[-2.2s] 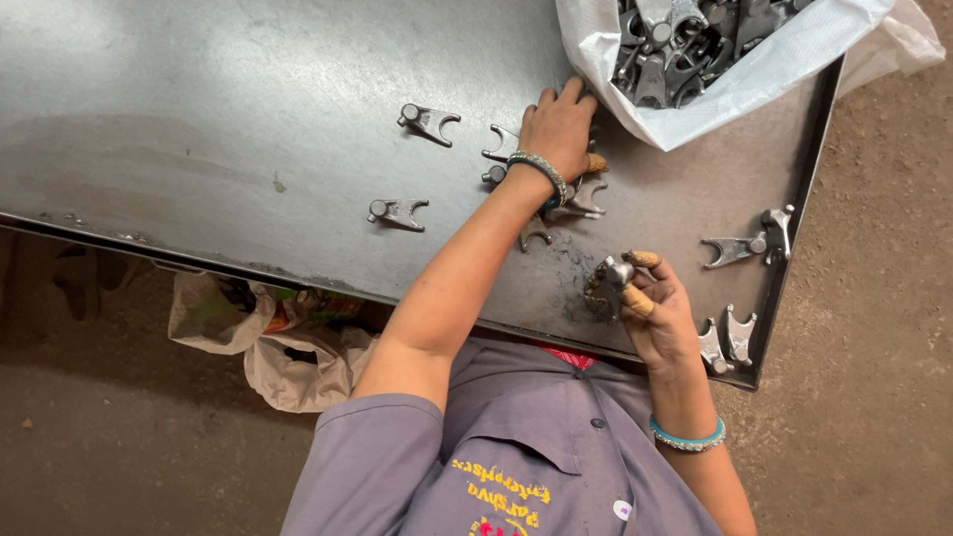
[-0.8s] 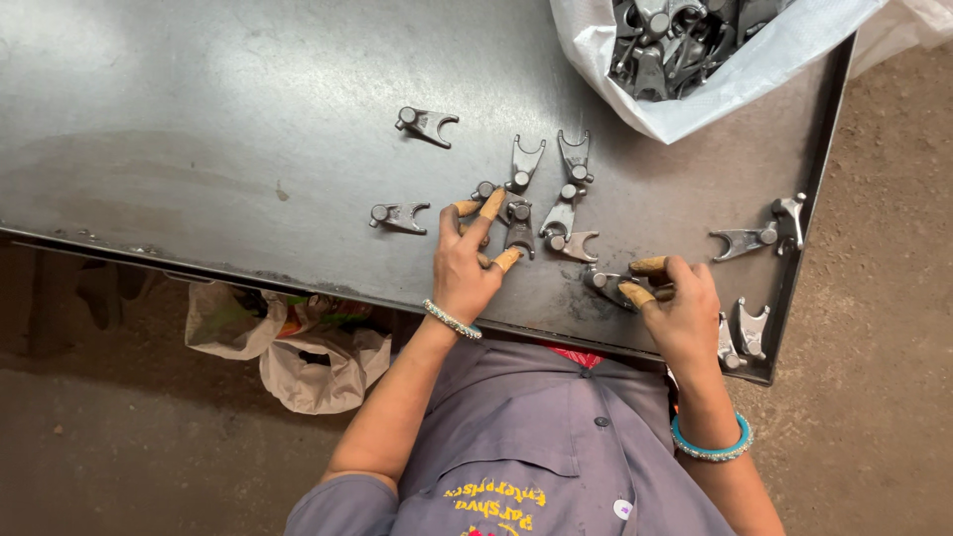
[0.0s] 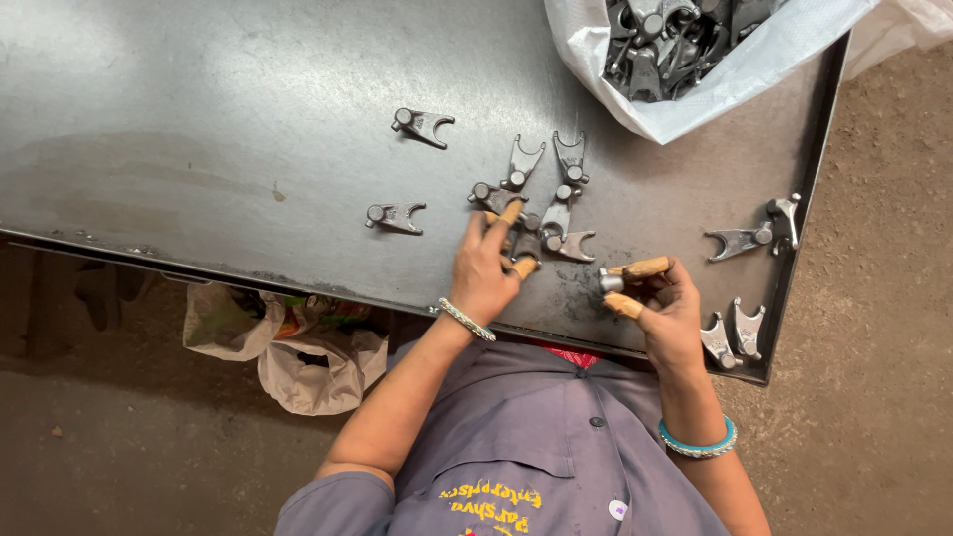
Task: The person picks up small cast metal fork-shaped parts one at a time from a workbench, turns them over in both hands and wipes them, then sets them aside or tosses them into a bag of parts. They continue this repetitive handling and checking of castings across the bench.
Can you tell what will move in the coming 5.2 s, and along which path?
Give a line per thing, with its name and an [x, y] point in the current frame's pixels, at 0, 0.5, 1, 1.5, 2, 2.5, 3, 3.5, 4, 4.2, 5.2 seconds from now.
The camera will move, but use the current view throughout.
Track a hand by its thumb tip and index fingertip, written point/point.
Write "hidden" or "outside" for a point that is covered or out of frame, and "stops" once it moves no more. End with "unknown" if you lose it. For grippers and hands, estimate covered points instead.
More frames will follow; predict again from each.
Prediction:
cast metal fork: [395, 217] [395, 217] [395, 217] [395, 217] [395, 217] [395, 217] [486, 187] [550, 197] [570, 196] stops
cast metal fork: [496, 198] [496, 198] [496, 198] [496, 198] [496, 198] [496, 198] [496, 198] [555, 185] [571, 191] [571, 191] [582, 189]
cast metal fork: [569, 244] [569, 244] [553, 249] [596, 243] [599, 253] [617, 252] hidden hidden hidden hidden hidden
cast metal fork: [526, 241] [561, 231] [561, 231] [561, 231] [561, 231] [561, 231] [562, 221] [606, 247] [612, 254] [611, 255] [580, 38]
cast metal fork: [557, 213] [557, 213] [557, 213] [557, 213] [557, 213] [557, 213] [557, 213] [557, 213] [557, 213] [557, 213] [615, 181]
cast metal fork: [610, 281] [587, 277] [423, 283] hidden hidden hidden hidden hidden hidden hidden hidden
left hand: [530, 266]/[516, 204] [581, 299]/[571, 262] [421, 282]/[408, 262] [296, 390]/[267, 398] [172, 330]/[142, 354] [451, 216]/[402, 151] [501, 226]/[480, 142] [549, 242]/[531, 169] [580, 263]/[561, 243] [575, 260]/[564, 244] [573, 214]/[563, 189]
right hand: [614, 297]/[635, 268] [612, 281]/[612, 256] [610, 261]/[629, 234] [644, 262]/[673, 249] [621, 277]/[659, 260] [656, 275]/[641, 260] [555, 232]/[572, 186] [621, 254]/[633, 217] [640, 261]/[644, 222] [637, 260]/[636, 227] [599, 204]/[621, 166]

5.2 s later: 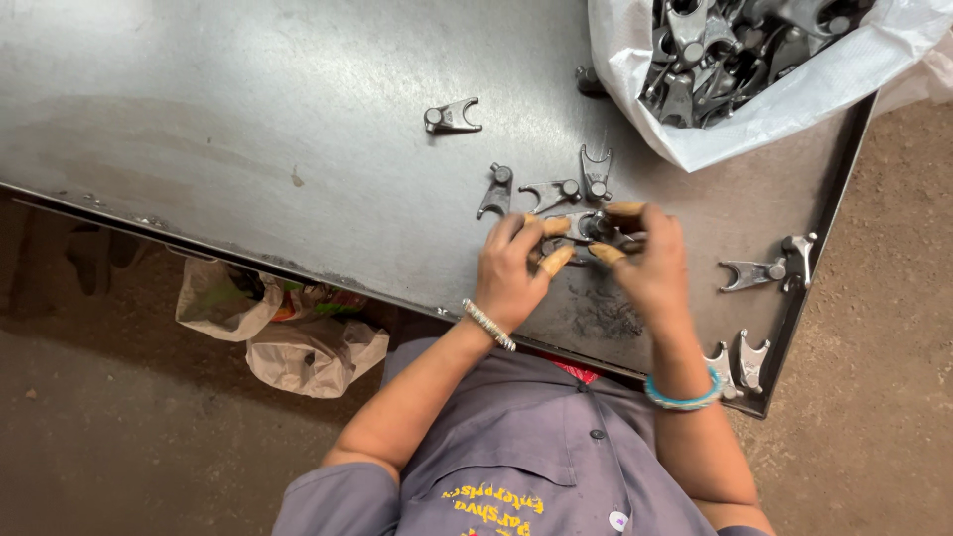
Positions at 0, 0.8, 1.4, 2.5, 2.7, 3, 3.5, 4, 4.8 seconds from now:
cast metal fork: [451, 118] [451, 118] [451, 118] [451, 118] [451, 118] [471, 167] [548, 231] [557, 229] [557, 229]
cast metal fork: [497, 194] [497, 194] [497, 194] [497, 194] [497, 194] [522, 194] [592, 246] [586, 251] [586, 251]
cast metal fork: [578, 226] [569, 222] [563, 239] [547, 268] [547, 268] [547, 268] hidden hidden hidden
cast metal fork: [591, 82] [598, 98] [582, 194] [607, 252] stops
cast metal fork: [596, 173] [596, 173] [591, 212] [635, 236] [639, 258] [628, 276] [625, 289] [620, 298] [610, 307]
cast metal fork: [610, 228] [619, 246] [629, 254] hidden hidden hidden hidden hidden hidden
cast metal fork: [552, 194] [552, 194] [552, 194] [552, 194] [552, 194] [552, 194] [618, 267] [627, 267] [627, 267]
cast metal fork: hidden outside outside outside [441, 59] [471, 133] [564, 210] stops
left hand: [566, 253]/[559, 227] [583, 121]/[582, 91] [567, 192]/[582, 176] [407, 4]/outside [429, 68]/[454, 27] [483, 203]/[471, 119] [573, 271]/[571, 203] [587, 301]/[589, 287] [576, 305]/[579, 297]
right hand: [593, 245]/[618, 210] [630, 259]/[643, 231] [644, 248]/[640, 223] [657, 244]/[668, 218] [667, 254]/[657, 230] [651, 271]/[642, 242] [648, 291]/[648, 263] [645, 299]/[636, 278] [642, 308]/[626, 302]

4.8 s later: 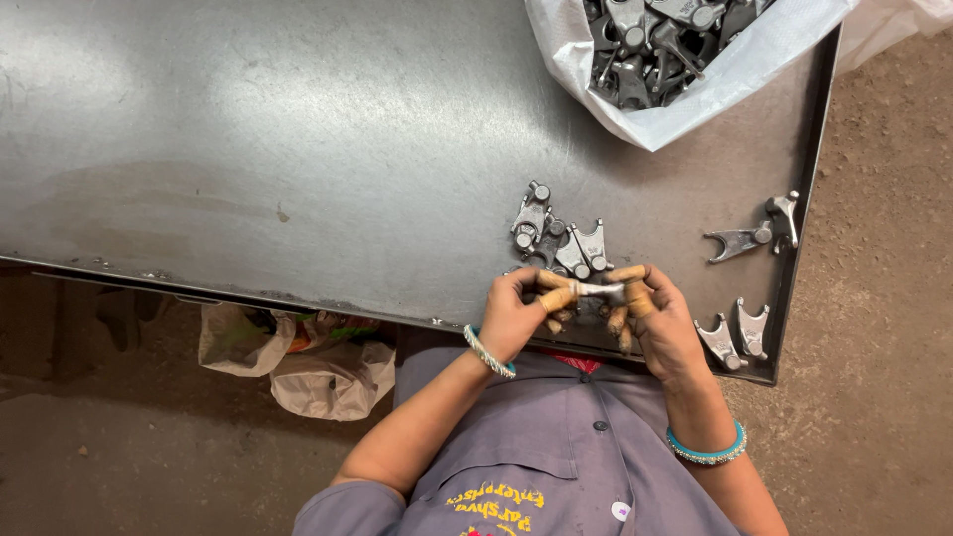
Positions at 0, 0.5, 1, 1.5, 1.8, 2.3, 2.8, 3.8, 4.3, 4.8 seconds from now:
cast metal fork: [593, 246] [593, 246] [617, 271] [638, 272] [620, 277] [620, 264] [618, 271] [599, 285] [424, 331] [313, 421]
cast metal fork: [599, 290] [738, 5] hidden hidden hidden hidden hidden hidden hidden hidden
left hand: [567, 294]/[570, 285] [544, 308]/[524, 253] [539, 304]/[518, 251] [536, 303]/[518, 252] [530, 300]/[517, 252] [556, 292]/[534, 250] [564, 276]/[559, 254] [570, 287]/[573, 285] [413, 334]/[412, 326] [311, 413]/[288, 414]
right hand: [632, 287]/[617, 284] [620, 243]/[634, 211] [603, 293]/[622, 279] [666, 278]/[655, 276] [651, 275]/[641, 268] [652, 273]/[648, 258] [659, 279]/[652, 261] [635, 279]/[621, 276] [615, 265]/[618, 249] [625, 271]/[658, 223]

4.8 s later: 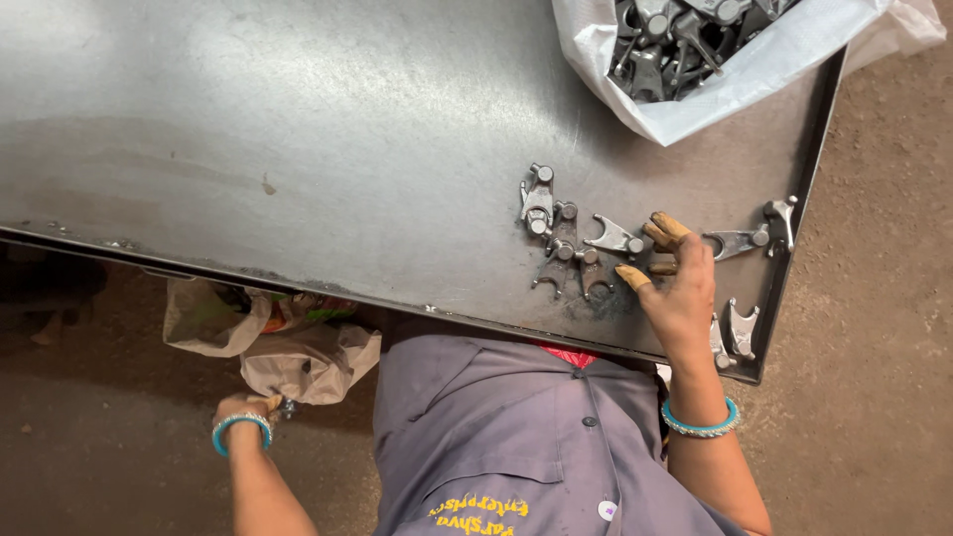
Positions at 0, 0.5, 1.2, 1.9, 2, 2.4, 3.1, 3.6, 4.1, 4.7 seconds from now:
cast metal fork: [593, 274] [593, 274] [593, 268] [593, 263] [594, 260] [612, 249] [607, 246] [595, 278] [578, 270] [732, 123]
cast metal fork: [615, 237] [613, 255] [563, 299] [249, 288] [207, 303] [168, 375] hidden hidden hidden hidden
left hand: [282, 397]/[257, 397] [214, 417]/[210, 429] [508, 276]/[506, 245] [228, 281]/[222, 289] [192, 299]/[186, 308] [141, 363]/[161, 375] [140, 374]/[131, 376] [511, 267]/[494, 223] [550, 273]/[545, 240] [507, 243]/[492, 215]
right hand: [623, 268]/[661, 220] [628, 263]/[661, 231] [613, 306]/[638, 259] [572, 281]/[589, 236] [576, 278]/[588, 236] [596, 272]/[603, 250] [598, 254]/[611, 242] [623, 279]/[628, 246] [607, 275]/[595, 251] [702, 197]/[696, 166]

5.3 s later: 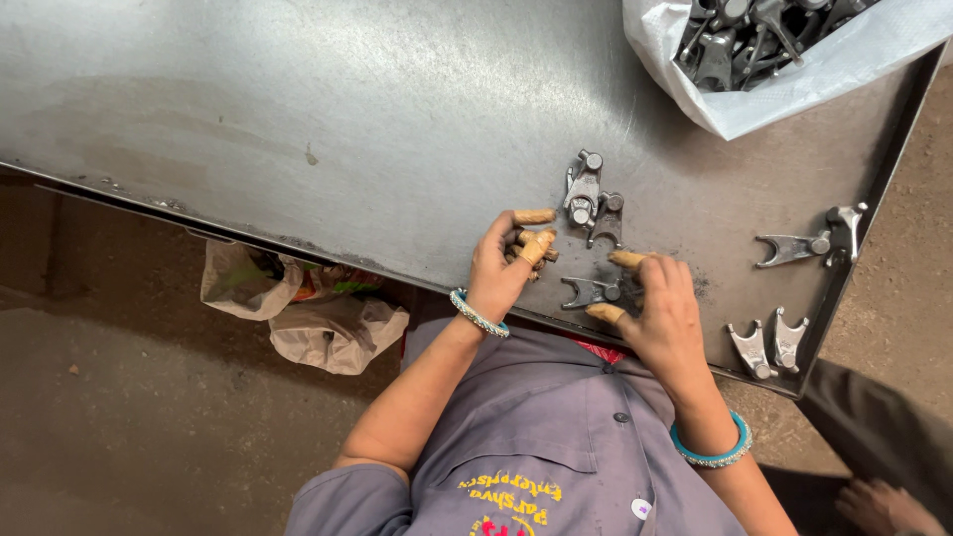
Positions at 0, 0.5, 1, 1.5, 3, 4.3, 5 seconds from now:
cast metal fork: [581, 197] [581, 197] [581, 197] [581, 197] [581, 197] [581, 197] [568, 222]
cast metal fork: [593, 292] [577, 274] [395, 196] outside hidden hidden hidden
cast metal fork: [608, 219] [608, 219] [607, 203] [607, 222] [615, 271] hidden hidden
cast metal fork: [588, 170] [588, 170] [588, 170] [588, 170] [588, 170] [624, 188] [626, 258]
left hand: [548, 238]/[549, 219] [569, 264]/[575, 260] [395, 163]/[384, 178] outside [585, 277]/[588, 255] [560, 243]/[554, 220] [593, 262]/[594, 235]
right hand: [596, 307]/[618, 261] [581, 297]/[615, 256] [598, 220]/[596, 174] [585, 231]/[612, 190] [653, 273]/[633, 274] [608, 199]/[627, 167] [654, 257]/[654, 224]

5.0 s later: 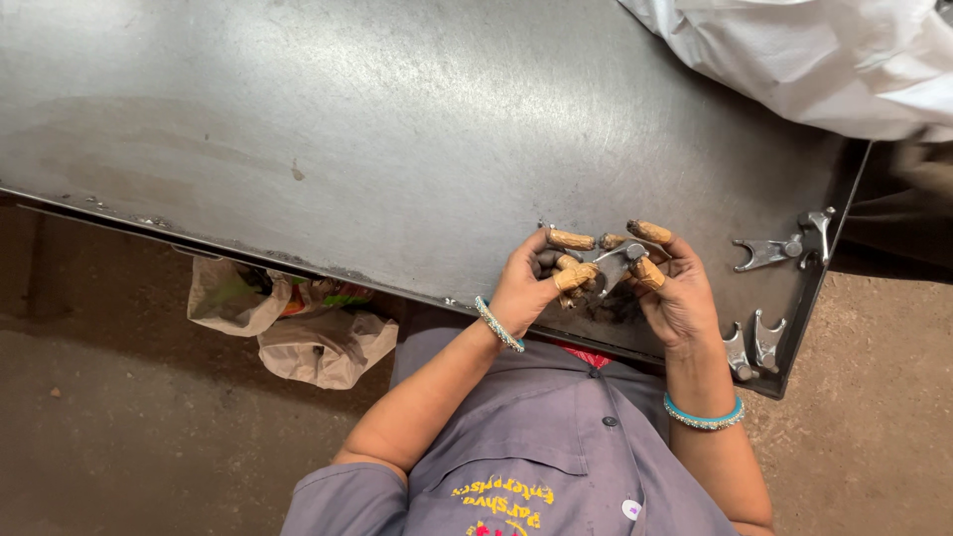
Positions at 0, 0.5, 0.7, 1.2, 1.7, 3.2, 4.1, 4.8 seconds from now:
cast metal fork: [552, 231] [547, 249] [538, 252] [533, 261] [547, 275] hidden hidden hidden
cast metal fork: [615, 265] [487, 244] [465, 248] [451, 247] [446, 249] [447, 249] [463, 234] [145, 293]
left hand: [582, 270]/[582, 243] [466, 236]/[451, 205] [448, 241]/[436, 210] [440, 233]/[423, 222] [534, 260]/[538, 249] [437, 260]/[439, 231] [455, 229]/[483, 218] [136, 278]/[114, 271]
right hand: [641, 263]/[641, 230] [552, 283]/[582, 227] [545, 272]/[558, 226] [547, 272]/[557, 231] [574, 282]/[577, 260] [782, 267]/[804, 246] [708, 263]/[738, 234] unknown

